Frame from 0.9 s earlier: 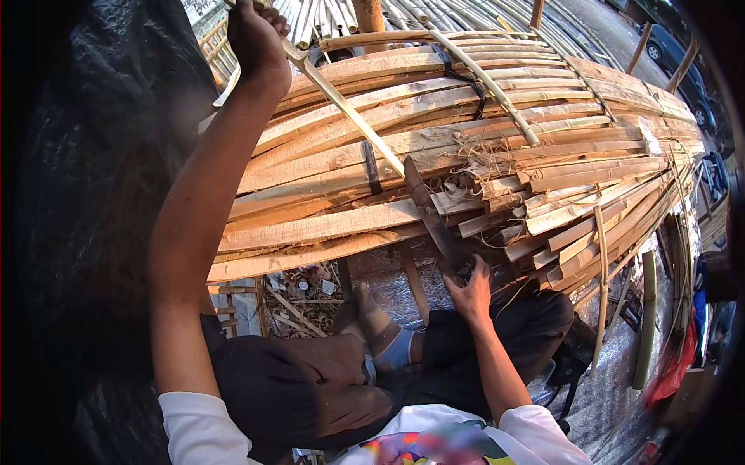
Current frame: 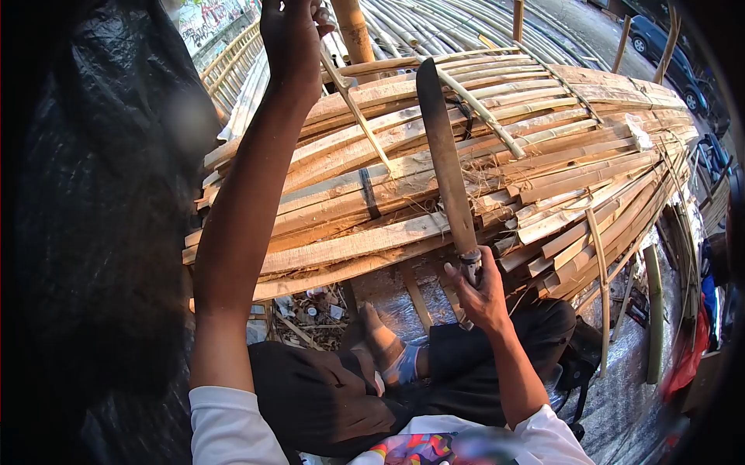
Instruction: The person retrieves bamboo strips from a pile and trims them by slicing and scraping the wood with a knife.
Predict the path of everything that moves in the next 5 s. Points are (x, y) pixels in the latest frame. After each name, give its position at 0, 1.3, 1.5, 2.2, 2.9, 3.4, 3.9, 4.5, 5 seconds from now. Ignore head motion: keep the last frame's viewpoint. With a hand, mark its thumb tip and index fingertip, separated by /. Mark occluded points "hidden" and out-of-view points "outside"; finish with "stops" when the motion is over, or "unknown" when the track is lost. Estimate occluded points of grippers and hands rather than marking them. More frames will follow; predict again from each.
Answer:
long machete knife: (448, 174) (434, 81) (415, 100) (421, 102) (471, 69) (427, 115) (478, 102) (519, 107) (434, 119)
pale bamboo strip: (347, 98) (369, 105) (360, 99) (376, 114) (359, 116) (361, 110) (360, 115) (366, 129) (374, 128)
right hand: (451, 267)/(463, 256) (444, 178)/(459, 157) (437, 190)/(450, 167) (449, 181)/(462, 152) (472, 165)/(491, 122) (451, 220)/(466, 189) (453, 211)/(471, 158) (447, 220)/(464, 200) (435, 224)/(450, 202)

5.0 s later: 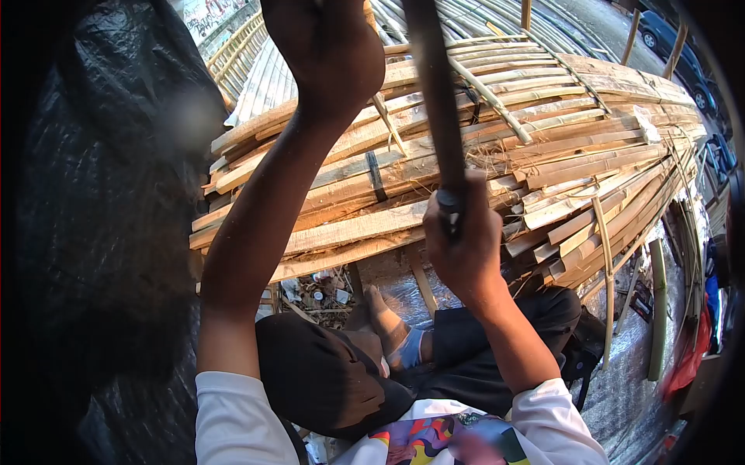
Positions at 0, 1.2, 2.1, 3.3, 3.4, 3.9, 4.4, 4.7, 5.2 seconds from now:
long machete knife: (439, 99) (498, 84) (457, 81) (371, 101) (366, 105) (390, 111) (378, 133) (327, 118) (332, 126)
pale bamboo strip: (380, 105) (373, 106) (359, 102) (334, 95) (334, 95) (342, 89) (345, 110) (338, 102) (331, 109)
left hand: outside outside outside (240, 0)/(226, 7) outside/(228, 5) outside/(255, 12) (238, 22)/(228, 64) (244, 17)/(228, 58) (228, 26)/(226, 70)
right hand: (440, 202)/(455, 180) (448, 186)/(476, 163) (426, 188)/(439, 163) (413, 197)/(412, 174) (409, 201)/(409, 177) (403, 202)/(415, 182) (404, 212)/(412, 199) (393, 204)/(394, 186) (394, 203)/(393, 190)

